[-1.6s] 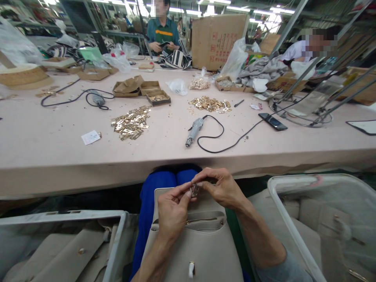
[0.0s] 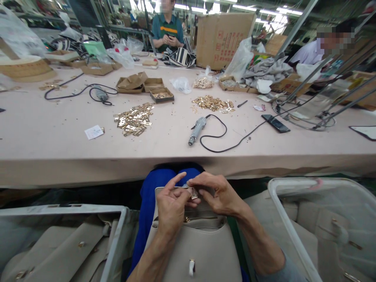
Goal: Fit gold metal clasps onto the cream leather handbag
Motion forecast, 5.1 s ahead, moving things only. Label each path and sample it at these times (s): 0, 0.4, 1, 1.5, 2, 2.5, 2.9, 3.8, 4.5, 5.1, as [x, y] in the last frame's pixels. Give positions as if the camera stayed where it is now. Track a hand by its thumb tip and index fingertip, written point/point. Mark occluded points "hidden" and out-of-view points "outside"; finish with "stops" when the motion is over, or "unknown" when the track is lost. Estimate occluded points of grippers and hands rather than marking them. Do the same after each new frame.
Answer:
cream leather handbag: [194, 240] [197, 244] [199, 246] [199, 248] [195, 244] [195, 246] [196, 245] [193, 245] [192, 252] [179, 211]
gold metal clasp: [194, 193] [196, 185] [199, 189] [198, 184] [197, 185] [195, 184] [199, 189] [194, 185] [197, 190] [183, 192]
left hand: [194, 188]/[185, 174] [195, 187]/[193, 180] [198, 186]/[199, 190] [205, 188]/[204, 178] [200, 187]/[198, 179] [202, 185]/[197, 180] [203, 187]/[198, 181] [192, 189]/[186, 181] [186, 193]/[182, 188] [166, 194]/[162, 188]
right hand: [200, 190]/[189, 184] [199, 187]/[193, 187] [201, 187]/[198, 193] [203, 181]/[197, 181] [198, 178]/[196, 179] [198, 180]/[196, 180] [195, 181]/[196, 182] [192, 186]/[191, 182] [192, 182]/[192, 182] [184, 186]/[182, 183]

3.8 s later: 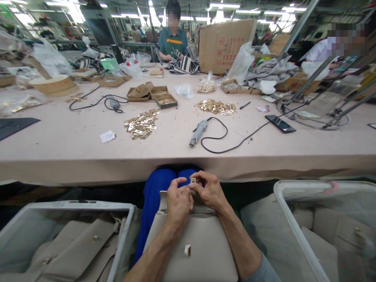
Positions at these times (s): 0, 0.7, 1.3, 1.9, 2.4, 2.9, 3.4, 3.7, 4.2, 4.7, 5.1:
cream leather handbag: [190, 237] [189, 243] [179, 205] [166, 200] [170, 205] [188, 233] [193, 233] [190, 230] [186, 233] [187, 233] [186, 241]
gold metal clasp: [193, 183] [196, 187] [183, 189] [181, 186] [183, 186] [187, 186] [190, 187] [192, 188] [194, 194] [197, 201] [200, 208]
thin gold backing plate: hidden hidden hidden hidden [142, 131] [185, 180] [186, 179] [186, 183] [195, 176] [193, 184] [191, 188]
left hand: [191, 186]/[186, 180] [185, 189]/[181, 184] [166, 189]/[163, 184] [143, 134]/[144, 136] [147, 134]/[147, 136] [185, 183]/[189, 183] [186, 182]/[190, 179] [187, 187]/[186, 179] [188, 186]/[188, 185] stops
right hand: [191, 184]/[191, 180] [191, 180]/[192, 181] [184, 183]/[182, 181] [183, 176]/[181, 182] [185, 176]/[183, 184] [189, 176]/[184, 181] [190, 179]/[185, 179] [191, 180]/[187, 181] [200, 176]/[198, 174] [195, 183]/[192, 182] [196, 185]/[192, 183]

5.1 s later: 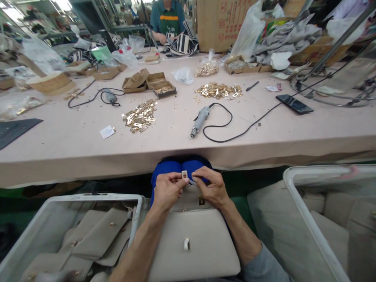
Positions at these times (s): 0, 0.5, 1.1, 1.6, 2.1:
gold metal clasp: [201, 201] [197, 189] [192, 176] [182, 176] [180, 179]
left hand: [190, 179]/[188, 178] [189, 177]/[188, 175] [187, 177]/[187, 174] [182, 179]/[186, 173] [180, 179]/[186, 177]
right hand: [196, 178]/[192, 176] [203, 200]/[204, 204] [193, 181]/[190, 171] [182, 169]/[183, 168] [179, 171]/[179, 172]

